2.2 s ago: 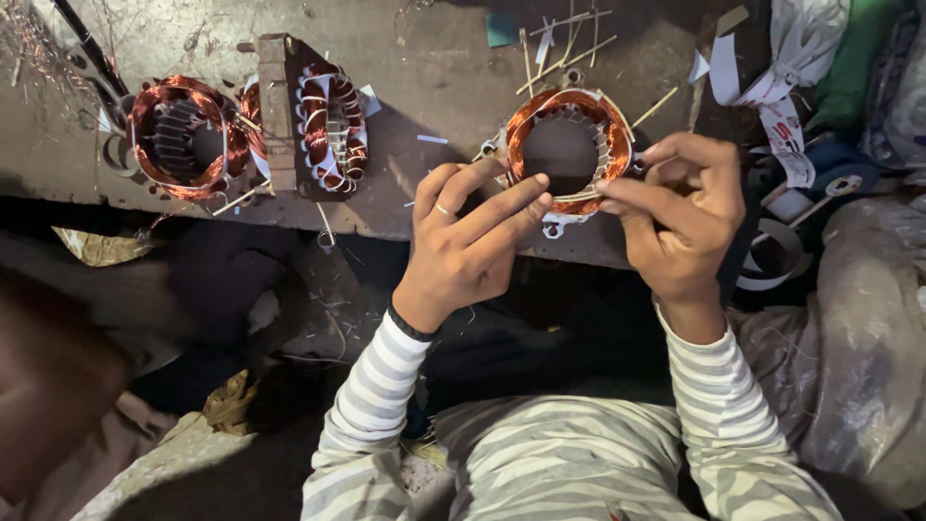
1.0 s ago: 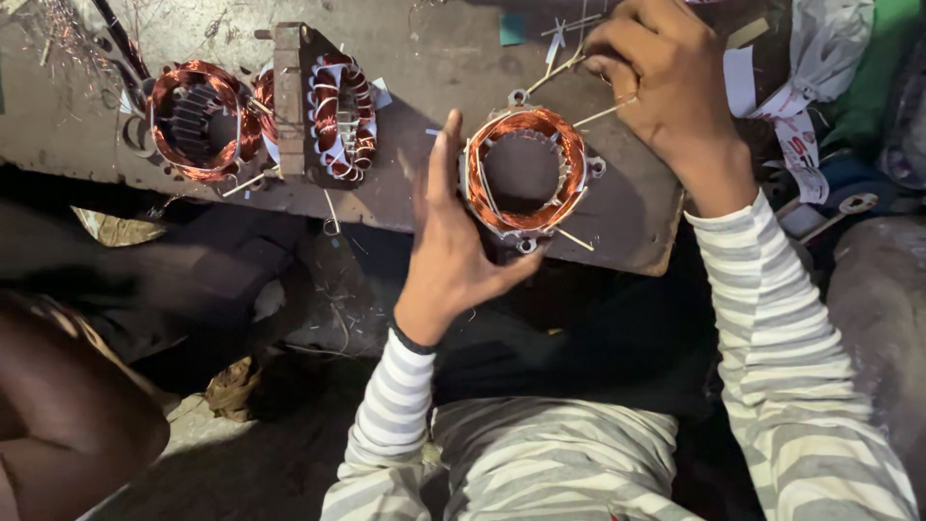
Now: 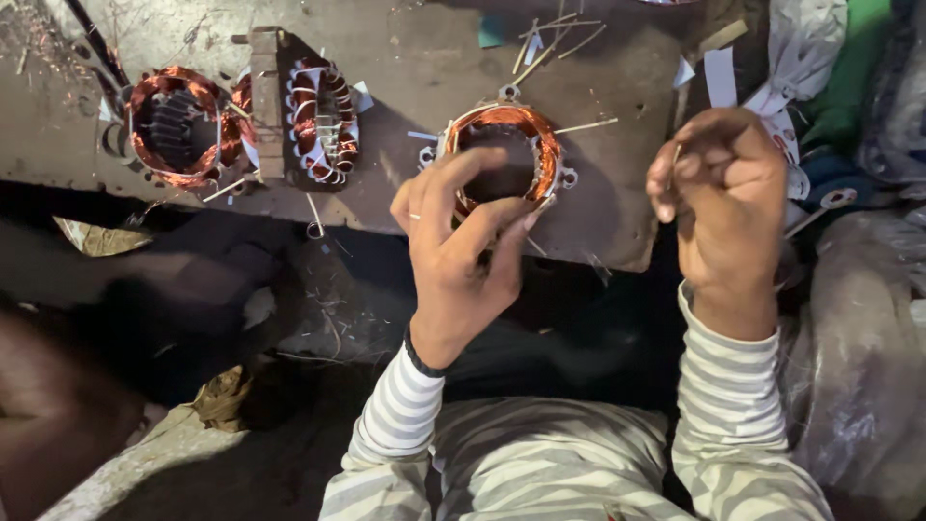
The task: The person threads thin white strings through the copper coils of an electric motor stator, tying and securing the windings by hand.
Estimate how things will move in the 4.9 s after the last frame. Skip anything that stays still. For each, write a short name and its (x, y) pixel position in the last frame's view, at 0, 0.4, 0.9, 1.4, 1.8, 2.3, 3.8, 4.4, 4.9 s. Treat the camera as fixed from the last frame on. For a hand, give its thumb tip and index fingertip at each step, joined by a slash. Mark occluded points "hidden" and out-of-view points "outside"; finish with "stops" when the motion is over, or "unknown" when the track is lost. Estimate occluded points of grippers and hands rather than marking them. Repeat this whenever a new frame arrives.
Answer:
thin cream insulation sleeve: (676, 155) (665, 250) (720, 278) (696, 274) (674, 252) hidden (527, 246) (513, 241) (542, 208)
left hand: (536, 216)/(525, 199) (587, 255)/(587, 244) (628, 270)/(632, 260) (633, 269)/(638, 254) (596, 258)/(580, 226) (612, 278)/(592, 219) (579, 277)/(560, 271) (584, 324)/(582, 314) (507, 264)/(499, 254)
right hand: (676, 154)/(688, 143) (681, 231)/(674, 232) (717, 256)/(724, 255) (683, 246)/(692, 255) (654, 230)/(668, 237) (597, 234)/(606, 226) (588, 216)/(595, 212) (539, 262)/(505, 242) (614, 163)/(608, 145)

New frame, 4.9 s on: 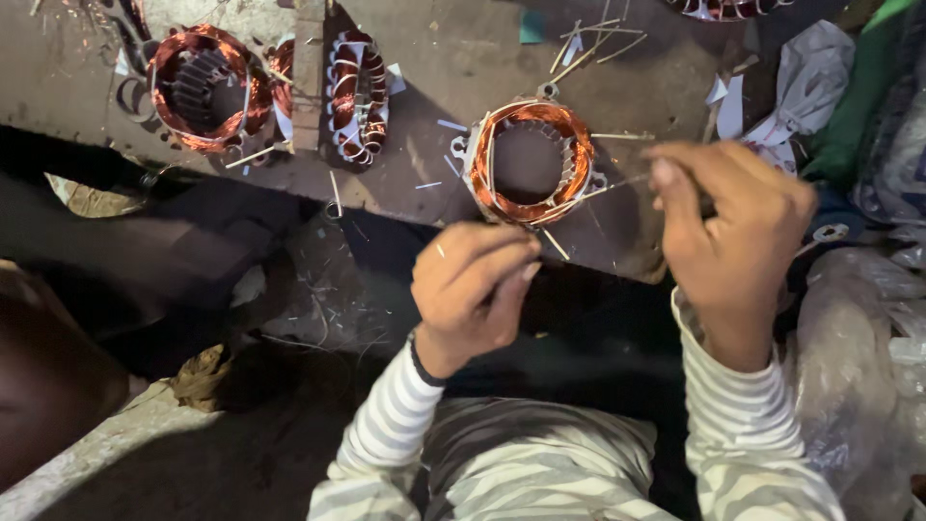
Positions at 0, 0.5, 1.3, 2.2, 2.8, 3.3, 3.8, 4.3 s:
left hand: (536, 255)/(533, 244) (604, 228)/(632, 198) (590, 228)/(617, 211) (575, 240)/(609, 218) (579, 240)/(616, 219) (581, 239)/(610, 222) (587, 233)/(610, 219) (604, 253)/(613, 217)
right hand: (657, 161)/(653, 143) (671, 209)/(665, 208) (640, 235)/(653, 220) (633, 241)/(642, 233) (633, 242)/(639, 228) (635, 241)/(641, 228) (630, 237)/(638, 237) (657, 265)/(677, 240)

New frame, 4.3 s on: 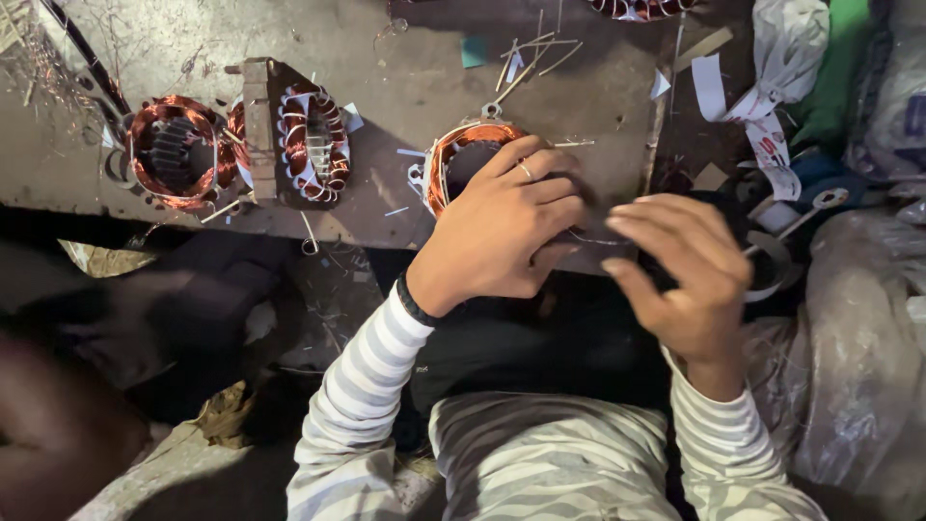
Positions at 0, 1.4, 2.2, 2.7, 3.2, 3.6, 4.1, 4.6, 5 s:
copper-wound motor stator: (477, 166) (477, 166) (477, 166) (477, 166) (492, 175) stops
thin cream insulation sleeve: hidden hidden (551, 230) (487, 236) hidden hidden hidden (529, 194) (531, 189)
left hand: (566, 257)/(568, 223) (560, 247)/(558, 241) (493, 293)/(448, 247) (459, 247)/(462, 204) (488, 245)/(505, 224) (481, 242)/(502, 219) (514, 235)/(521, 202) (515, 223)/(518, 208) (528, 225)/(517, 219)
right hand: (621, 262)/(633, 236) (609, 255)/(608, 248) (599, 209)/(577, 175) (545, 275)/(544, 256) (562, 224)/(567, 258) (541, 210)/(519, 186) (547, 209)/(531, 180) (558, 161)/(532, 158) (567, 156)/(540, 155)

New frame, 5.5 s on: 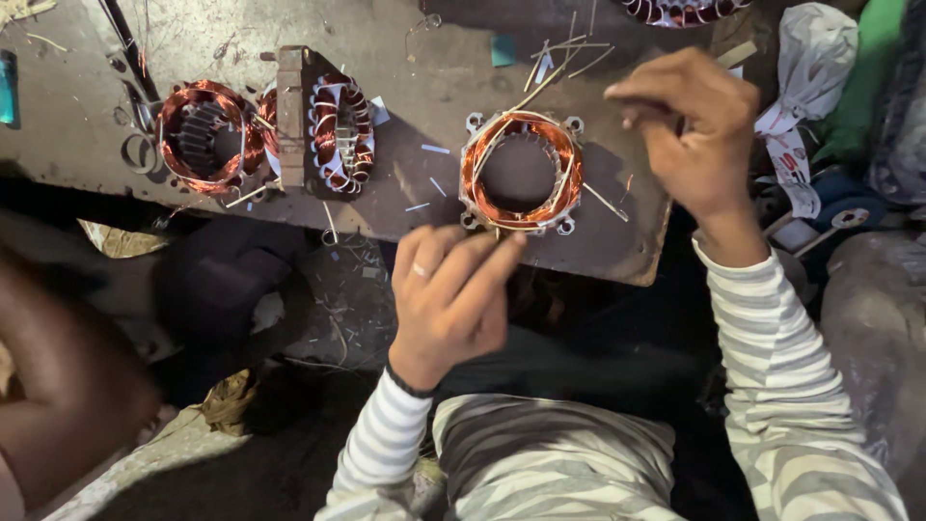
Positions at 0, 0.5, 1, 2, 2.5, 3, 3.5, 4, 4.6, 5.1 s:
thin cream insulation sleeve: (590, 62) (576, 64) (709, 194) (816, 292) (801, 282) (797, 277) (758, 289) (712, 283) (651, 284) (584, 271)
left hand: (495, 268)/(516, 225) (517, 326)/(548, 290) (584, 294)/(589, 276) (639, 290)/(650, 277) (639, 287)/(650, 274) (634, 290)/(648, 272) (632, 289)/(644, 274) (649, 296)/(643, 238) (607, 276)/(596, 257) (663, 404)/(681, 382)
right hand: (649, 104)/(614, 90) (590, 61)/(591, 59) (704, 181)/(692, 180) (758, 265)/(762, 260) (749, 259)/(749, 257) (749, 261)/(748, 256) (716, 275)/(723, 263) (684, 262)/(685, 267) (630, 264)/(629, 268) (579, 268)/(580, 250)

